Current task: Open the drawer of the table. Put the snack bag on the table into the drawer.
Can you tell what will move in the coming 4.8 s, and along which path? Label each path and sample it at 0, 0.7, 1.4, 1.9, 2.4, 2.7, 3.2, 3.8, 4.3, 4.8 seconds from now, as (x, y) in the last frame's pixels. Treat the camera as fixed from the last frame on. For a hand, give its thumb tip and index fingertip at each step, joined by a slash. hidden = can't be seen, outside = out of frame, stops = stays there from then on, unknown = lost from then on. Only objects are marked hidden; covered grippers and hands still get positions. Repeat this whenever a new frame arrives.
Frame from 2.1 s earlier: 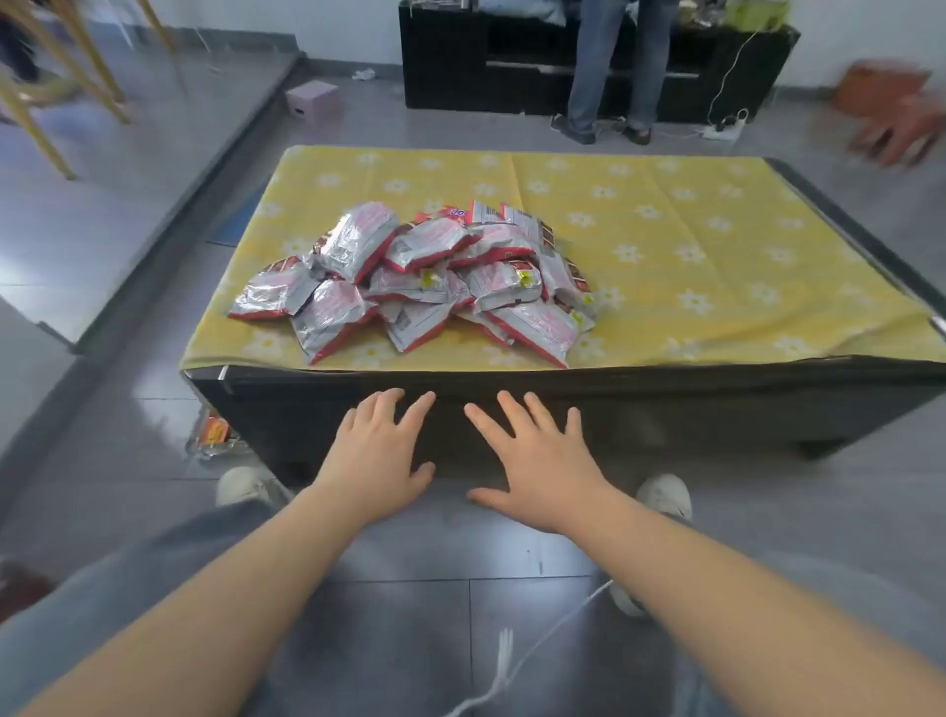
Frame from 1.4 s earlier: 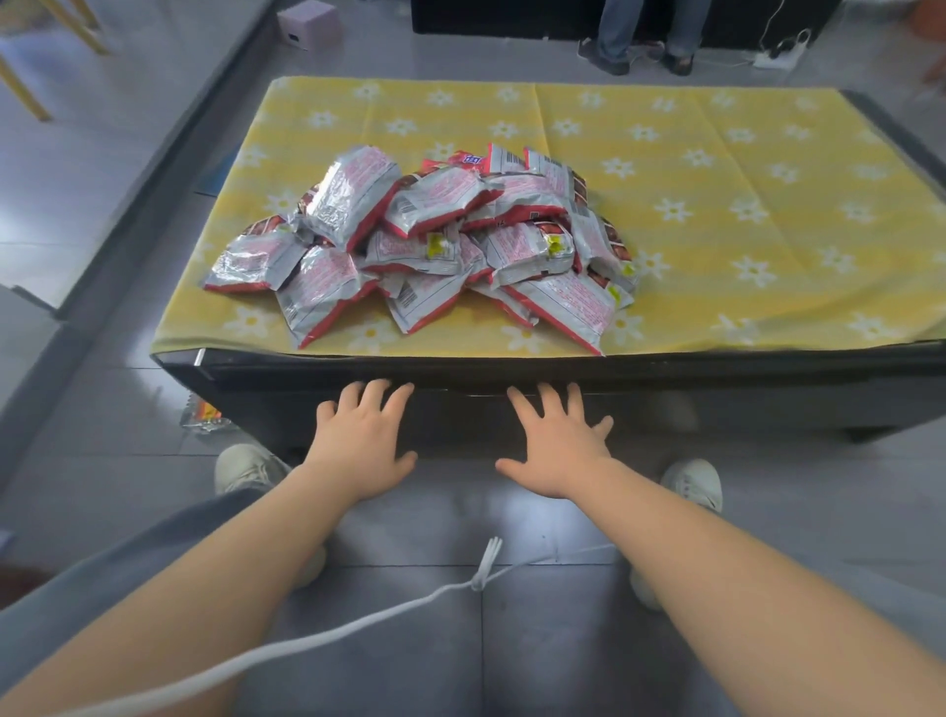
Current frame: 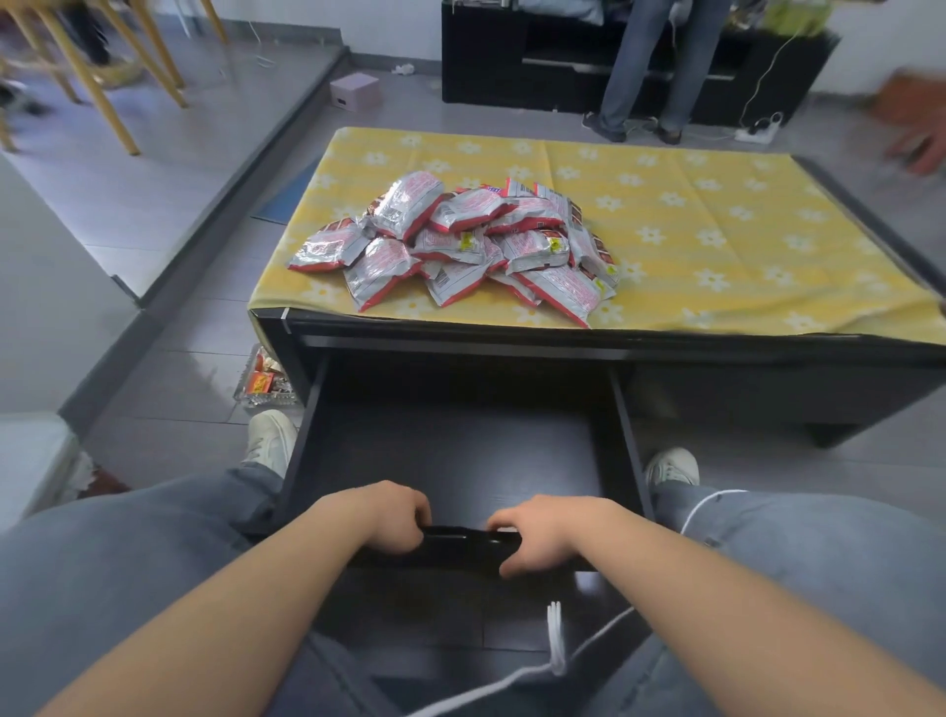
red and silver snack bag: (469, 208) (469, 208) (469, 208) (469, 208) (469, 208) (492, 206) (492, 206) (471, 279) (430, 365) (404, 416)
red and silver snack bag: (562, 291) (562, 291) (562, 291) (562, 291) (562, 291) (549, 281) (550, 260) (526, 287) (500, 360) (444, 403)
left hand: (411, 535)/(430, 533) (398, 565)/(426, 563) (459, 451)/(454, 394) (478, 369)/(468, 319) (490, 261)/(496, 213) (486, 228)/(490, 176) (470, 207)/(490, 180) (473, 257)/(486, 250) (450, 327)/(473, 339) (442, 392)/(436, 391)
right hand: (499, 570)/(487, 527) (506, 611)/(489, 556) (470, 458)/(486, 390) (516, 339)/(540, 286) (542, 305)/(565, 253) (559, 306)/(568, 251) (561, 269)/(564, 240) (532, 285)/(534, 261) (506, 357)/(506, 302) (443, 368)/(476, 331)

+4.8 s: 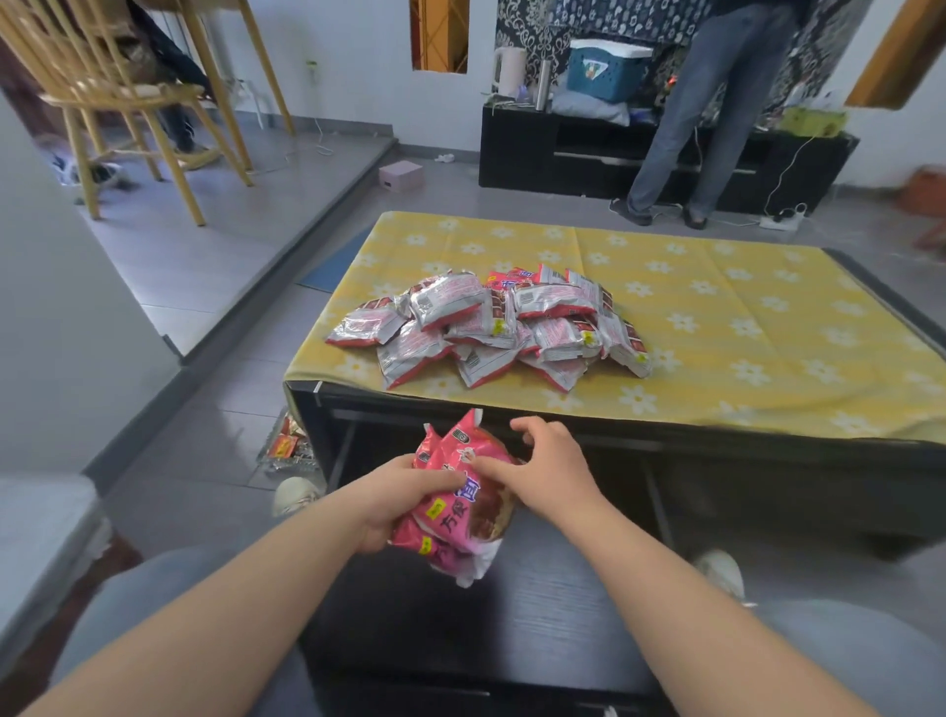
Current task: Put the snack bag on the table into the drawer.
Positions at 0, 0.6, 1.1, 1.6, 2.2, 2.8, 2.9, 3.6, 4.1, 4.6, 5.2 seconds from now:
red and silver snack bag: (426, 510) (397, 569) (335, 615) (312, 646) (316, 570) stops
red and silver snack bag: (467, 495) (425, 569) (363, 619) (340, 657) (344, 595) stops
red and silver snack bag: (446, 297) (446, 297) (446, 297) (446, 297) (446, 297) (446, 297) (446, 297) (459, 288) (466, 319) (438, 385) (448, 468)
red and silver snack bag: (553, 300) (553, 300) (553, 300) (553, 300) (553, 300) (553, 300) (553, 300) (539, 301) (539, 315) (510, 402) (486, 480)
left hand: (467, 487)/(459, 482) (411, 523)/(421, 539) (359, 529)/(354, 543) (367, 542)/(350, 520) (416, 489)/(417, 445) (480, 354)/(485, 313) (479, 333)/(483, 292) (462, 304)/(460, 265) (444, 300)/(453, 297) (433, 345)/(439, 350) (477, 467)/(470, 425)
right hand: (469, 461)/(504, 421) (422, 562)/(420, 501) (376, 616)/(379, 533) (306, 635)/(325, 584) (456, 487)/(469, 436) (557, 353)/(567, 322) (559, 335)/(567, 304) (561, 306)/(553, 293) (578, 300)/(556, 313) (515, 349)/(515, 376) (448, 387)/(473, 369)

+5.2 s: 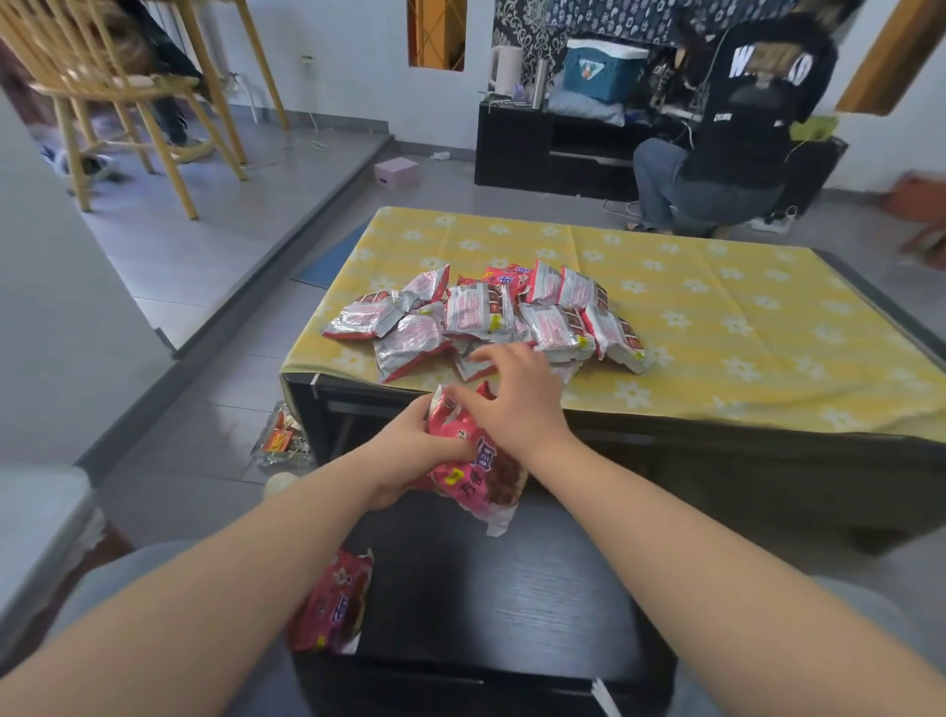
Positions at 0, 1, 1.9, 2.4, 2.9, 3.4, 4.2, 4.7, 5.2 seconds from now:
red and silver snack bag: (448, 458) (437, 492) (396, 594) (384, 590) (352, 603) (345, 619) (340, 618) (359, 584) (359, 584)
red and silver snack bag: (485, 470) (459, 495) (427, 607) (415, 616) (388, 611) (382, 627) (376, 615) (382, 607) (382, 607)
left hand: (477, 457)/(470, 416) (448, 450)/(449, 451) (416, 513)/(431, 517) (386, 515)/(407, 516) (373, 546)/(384, 512) (361, 591)/(385, 535) (367, 561)/(382, 515) (421, 493)/(437, 438) (478, 376)/(485, 335)
right hand: (448, 378)/(473, 360) (451, 449)/(464, 440) (405, 529)/(415, 510) (388, 563)/(414, 526) (376, 546)/(404, 527) (363, 582)/(398, 531) (360, 591)/(395, 535) (467, 487)/(471, 432) (541, 367)/(551, 324)

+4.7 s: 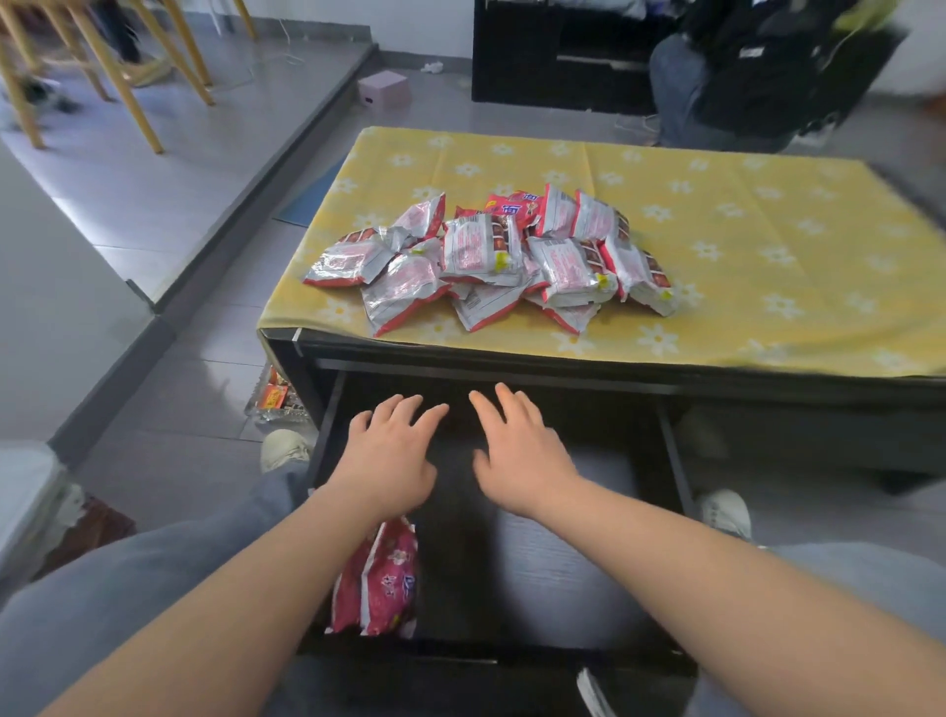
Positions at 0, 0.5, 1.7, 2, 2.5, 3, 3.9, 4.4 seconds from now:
red and silver snack bag: (482, 247) (482, 247) (484, 241) (462, 330) (433, 366) (437, 394) (418, 447) (430, 531)
red and silver snack bag: (571, 271) (571, 271) (600, 257) (552, 325) (508, 396) (542, 372) (459, 463) (463, 537)
left hand: (425, 457)/(441, 395) (485, 323)/(492, 274) (471, 228)/(485, 211) (447, 307)/(473, 307) (450, 342)/(453, 356) (434, 366)/(426, 366) (467, 443)/(453, 430) (445, 482)/(430, 498)
right hand: (477, 448)/(478, 387) (557, 310)/(569, 259) (659, 218)/(616, 231) (613, 268)/(577, 287) (522, 388)/(515, 357) (557, 347)/(564, 318) (479, 404)/(517, 389) (475, 518)/(473, 499)

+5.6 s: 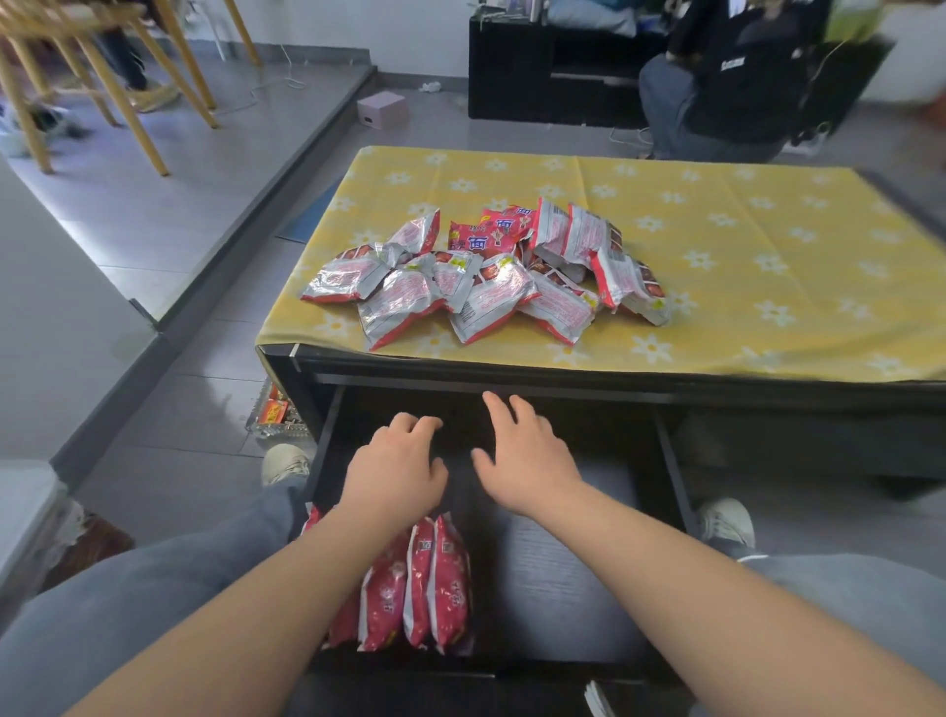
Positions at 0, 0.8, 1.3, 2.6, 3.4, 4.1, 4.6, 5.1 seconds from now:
red and silver snack bag: (399, 305) (399, 305) (421, 288) (403, 421) (444, 473) (477, 567) (472, 586) (465, 587)
red and silver snack bag: (559, 303) (559, 303) (551, 296) (477, 433) (480, 489) (509, 564) (497, 590) (489, 589)
left hand: (440, 452)/(436, 413) (435, 323)/(417, 260) (414, 317)/(413, 254) (386, 390)/(403, 398) (492, 489)/(476, 455) (483, 552)/(481, 530) (477, 552)/(460, 499) (486, 590)/(449, 499)
right hand: (473, 447)/(489, 389) (543, 328)/(560, 281) (553, 313)/(570, 293) (498, 474)/(494, 382) (465, 447)/(474, 422) (493, 530)/(503, 513) (477, 537)/(495, 520) (470, 540)/(502, 519)

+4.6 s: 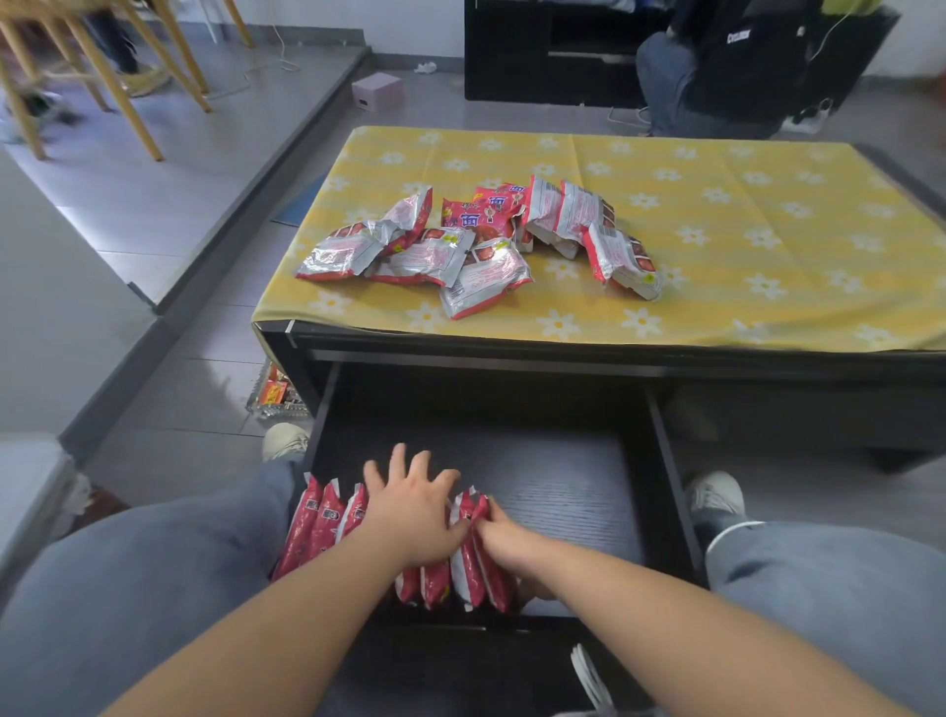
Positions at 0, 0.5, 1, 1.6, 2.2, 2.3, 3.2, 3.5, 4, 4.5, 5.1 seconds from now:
red and silver snack bag: (426, 257) (426, 257) (426, 257) (426, 257) (449, 243) (448, 231) (442, 330) (432, 356) (382, 410) (362, 427) (338, 436)
red and silver snack bag: (485, 278) (485, 278) (485, 278) (485, 278) (474, 283) (480, 284) (480, 327) (468, 360) (402, 406) (382, 425) (359, 439)
left hand: (470, 518)/(454, 469) (477, 552)/(443, 470) (456, 442)/(449, 389) (441, 299)/(440, 259) (426, 258)/(428, 239) (428, 247)/(427, 238) (444, 291)/(479, 311) (450, 340)/(459, 339) (399, 390)/(386, 383) (366, 402)/(358, 401) (341, 421)/(319, 405)
right hand: (470, 504)/(488, 490) (463, 507)/(495, 488) (477, 412)/(497, 370) (511, 277)/(547, 256) (496, 251)/(497, 255) (510, 243)/(505, 249) (489, 349)/(488, 288) (468, 387)/(483, 317) (388, 430)/(400, 382) (361, 439)/(386, 394) (338, 487)/(357, 406)

